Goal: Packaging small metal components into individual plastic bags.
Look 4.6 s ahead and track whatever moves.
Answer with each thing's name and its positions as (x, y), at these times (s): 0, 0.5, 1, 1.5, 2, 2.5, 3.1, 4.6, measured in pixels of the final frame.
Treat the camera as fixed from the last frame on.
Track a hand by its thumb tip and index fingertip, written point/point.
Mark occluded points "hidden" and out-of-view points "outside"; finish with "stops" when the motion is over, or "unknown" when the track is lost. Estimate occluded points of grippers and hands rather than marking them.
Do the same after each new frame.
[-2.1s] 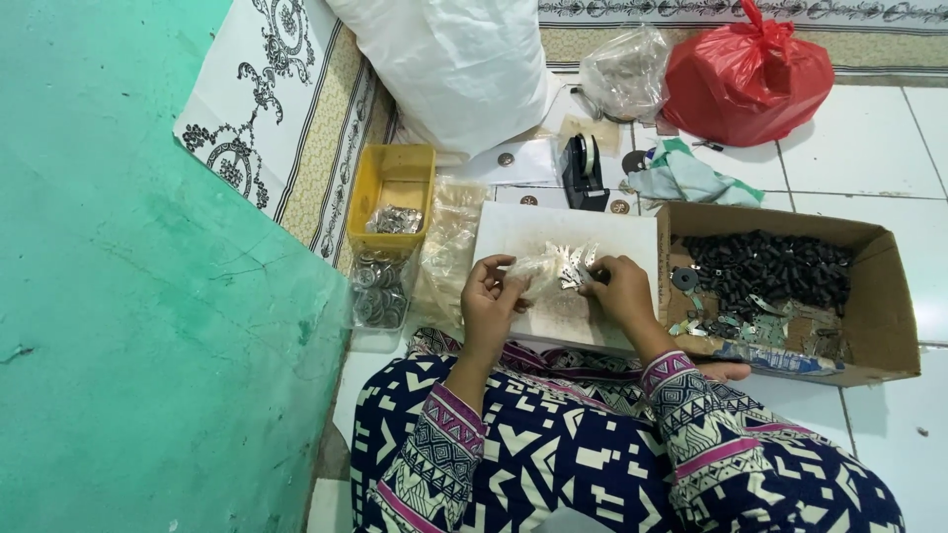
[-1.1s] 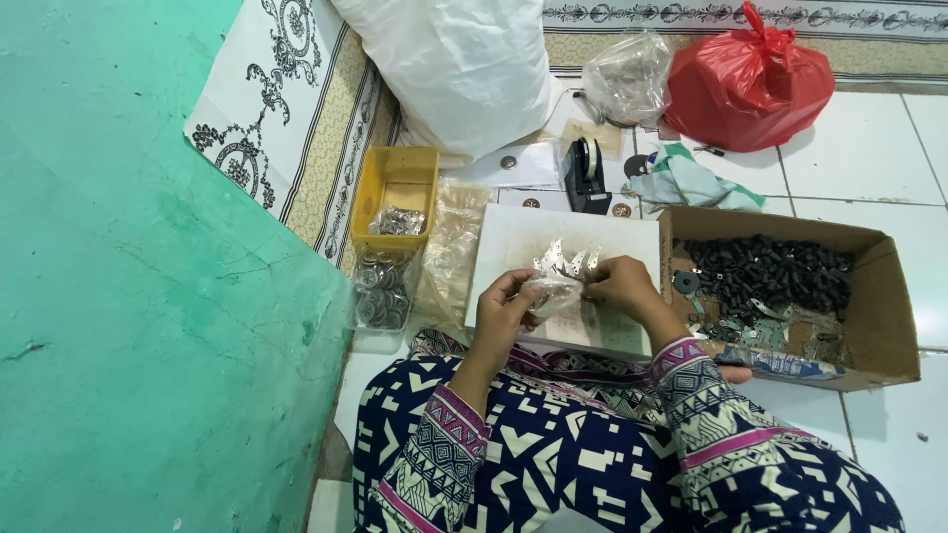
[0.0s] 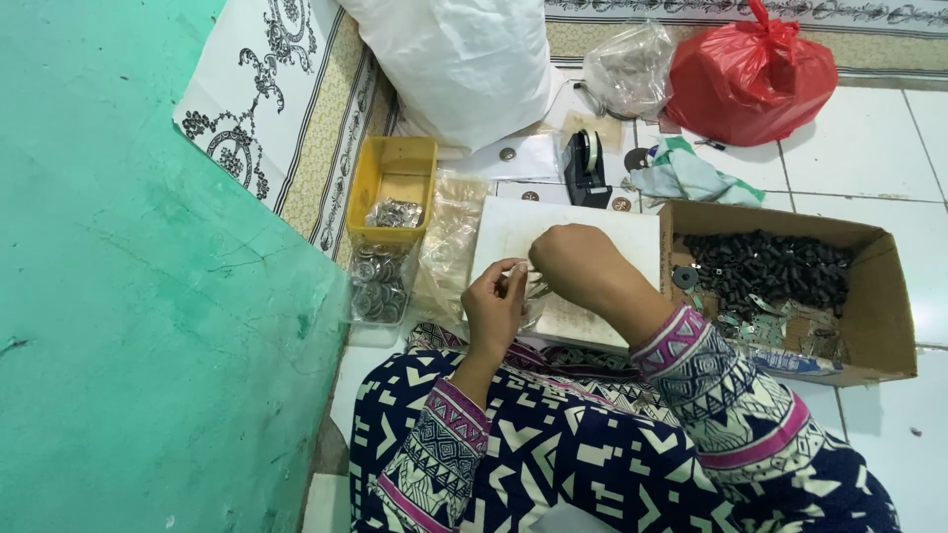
small clear plastic bag: (527, 298) (525, 303) (524, 301) (519, 304) (522, 282) (516, 271) (546, 280) (541, 282)
bunch of small silver metal plates: hidden hidden hidden (576, 263) (576, 263) (559, 263) (570, 268) (563, 235)
left hand: (522, 268)/(523, 266) (507, 263)/(518, 266) (505, 265)/(509, 261) (505, 275)/(513, 256) (496, 271)/(496, 266) (495, 263)/(494, 252) (528, 272)/(530, 261) (536, 271)/(528, 240)
right hand: (552, 266)/(550, 266) (540, 278)/(535, 272) (542, 275)/(531, 270) (539, 292)/(524, 279) (554, 239)/(552, 225) (543, 290)/(544, 269) (583, 284)/(582, 254) (555, 232)/(567, 220)

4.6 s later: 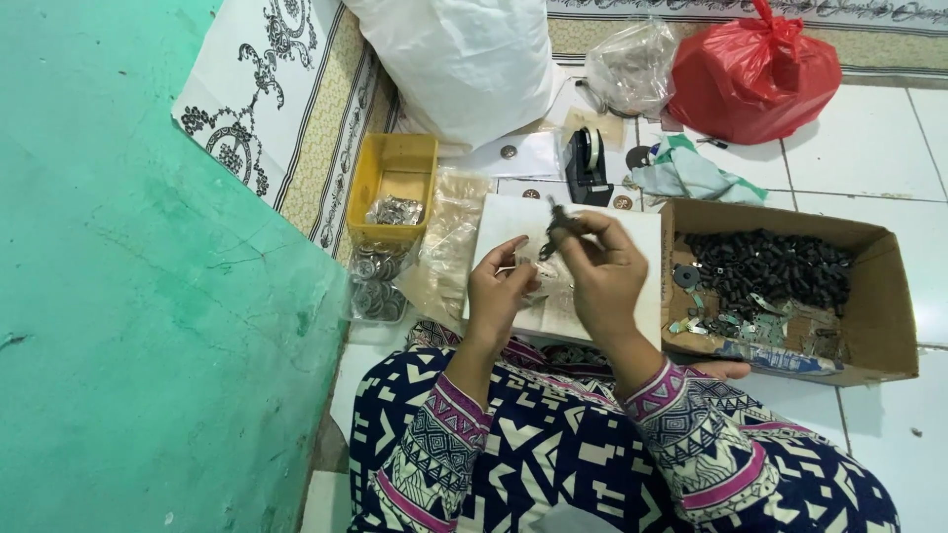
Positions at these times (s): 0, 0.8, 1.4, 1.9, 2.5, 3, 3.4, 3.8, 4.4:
bunch of small silver metal plates: (558, 232) (531, 266) (531, 292) (523, 301) (532, 303) stops
left hand: (535, 271)/(526, 240) (527, 273)/(528, 241) (512, 273)/(514, 245) (505, 267)/(503, 241) (525, 264)/(521, 245) (530, 266)/(525, 248) (525, 267)/(521, 249) (536, 261)/(528, 245) (523, 261)/(515, 245)
right hand: (553, 232)/(564, 220) (551, 279)/(542, 262) (583, 260)/(583, 251) (582, 294)/(572, 287) (590, 306)/(590, 279) (598, 305)/(595, 272) (583, 282)/(597, 257) (575, 293)/(574, 260) (564, 296)/(566, 276)

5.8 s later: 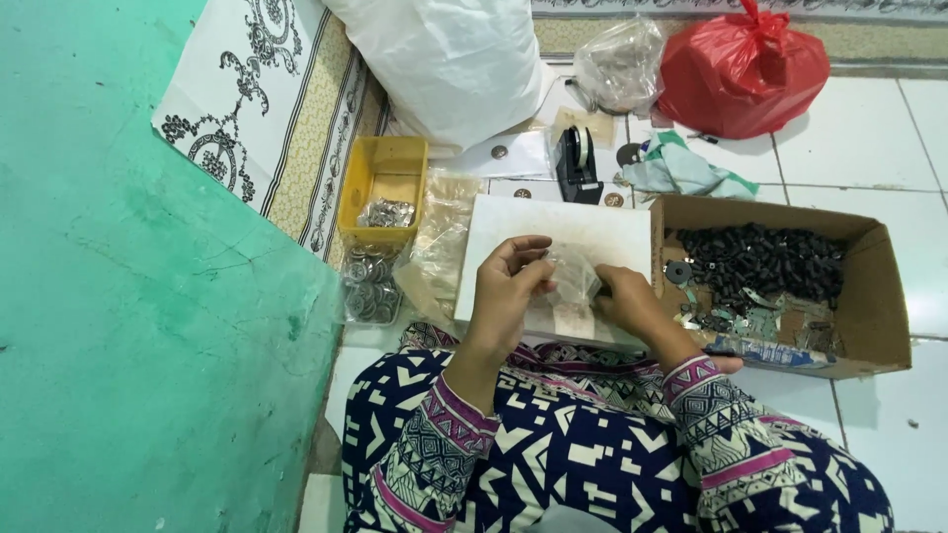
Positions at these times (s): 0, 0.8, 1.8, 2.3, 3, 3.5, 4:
small clear plastic bag: (567, 277) (552, 282) (577, 266) (578, 271) (574, 259) (566, 268) (563, 269)
bunch of small silver metal plates: hidden (551, 298) (556, 307) (575, 312) (565, 302) (560, 304) (558, 305)
left hand: (553, 265)/(549, 241) (540, 265)/(538, 232) (565, 318)/(552, 287) (585, 296)/(573, 277) (562, 261)/(544, 265) (554, 255)/(550, 266) (566, 220)/(549, 204)
right hand: (597, 308)/(593, 290) (553, 266)/(579, 217) (622, 222)/(631, 185) (579, 260)/(589, 232) (584, 193)/(588, 170) (578, 165)/(590, 144) (563, 241)/(572, 200)

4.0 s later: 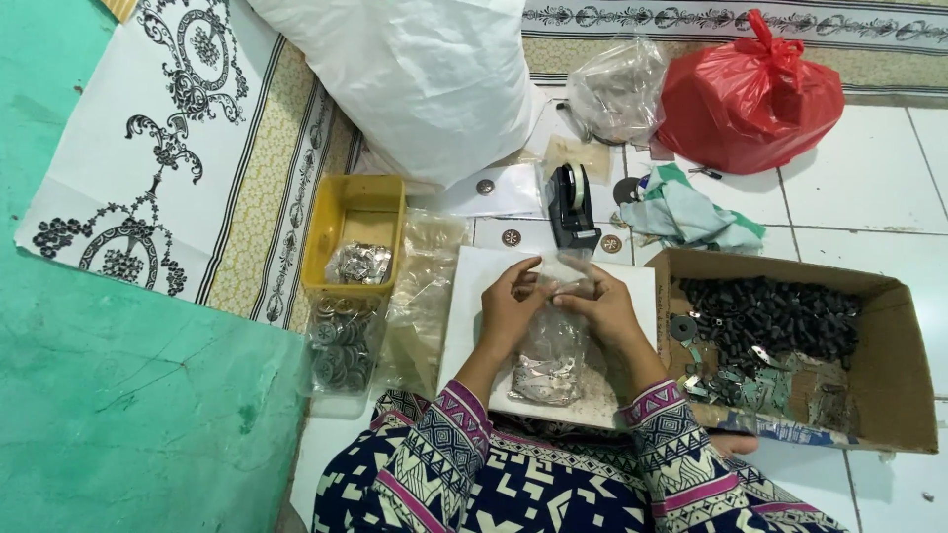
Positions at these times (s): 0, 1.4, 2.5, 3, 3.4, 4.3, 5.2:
small clear plastic bag: (551, 338) (546, 349) (542, 352) (543, 362) (542, 357) (552, 355) (552, 357)
left hand: (556, 284)/(537, 261) (520, 301)/(537, 310) (502, 329)/(525, 326) (528, 390)/(538, 345) (532, 372)/(535, 341) (536, 342)/(533, 336) (536, 344)/(532, 336)
right hand: (552, 305)/(563, 256) (571, 295)/(580, 264) (584, 353)/(563, 340) (535, 391)/(546, 343) (536, 386)/(542, 341) (597, 217)/(611, 195) (596, 236)/(617, 219)

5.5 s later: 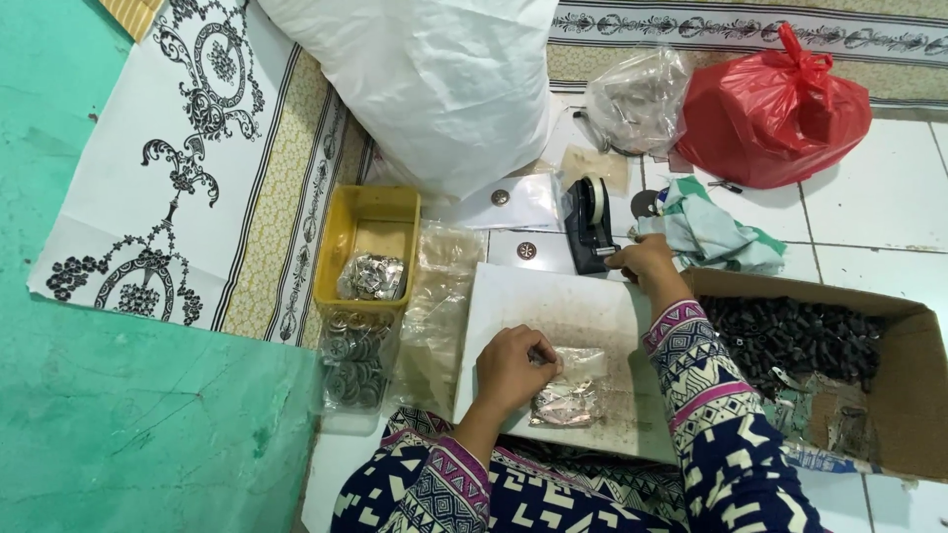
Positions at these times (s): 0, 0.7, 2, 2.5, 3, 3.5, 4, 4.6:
bunch of small silver metal plates: (564, 403) (558, 406) (554, 404) (564, 404) (570, 389) (582, 380) (578, 380) (576, 372)
strip of clear tape: (606, 252) (580, 342) hidden hidden hidden hidden hidden hidden
left hand: (554, 373)/(549, 364) (554, 378)/(545, 361) (549, 371)/(544, 344) (557, 382)/(560, 367) (497, 356)/(497, 342) (570, 372)/(524, 346) (589, 386)/(569, 357) (576, 392)/(564, 371)
right hand: (610, 263)/(635, 246) (579, 341)/(619, 294) (554, 386)/(613, 320) (558, 412)/(607, 344) (612, 409)/(613, 359) (595, 394)/(630, 344) (601, 394)/(632, 345) (578, 414)/(625, 343)

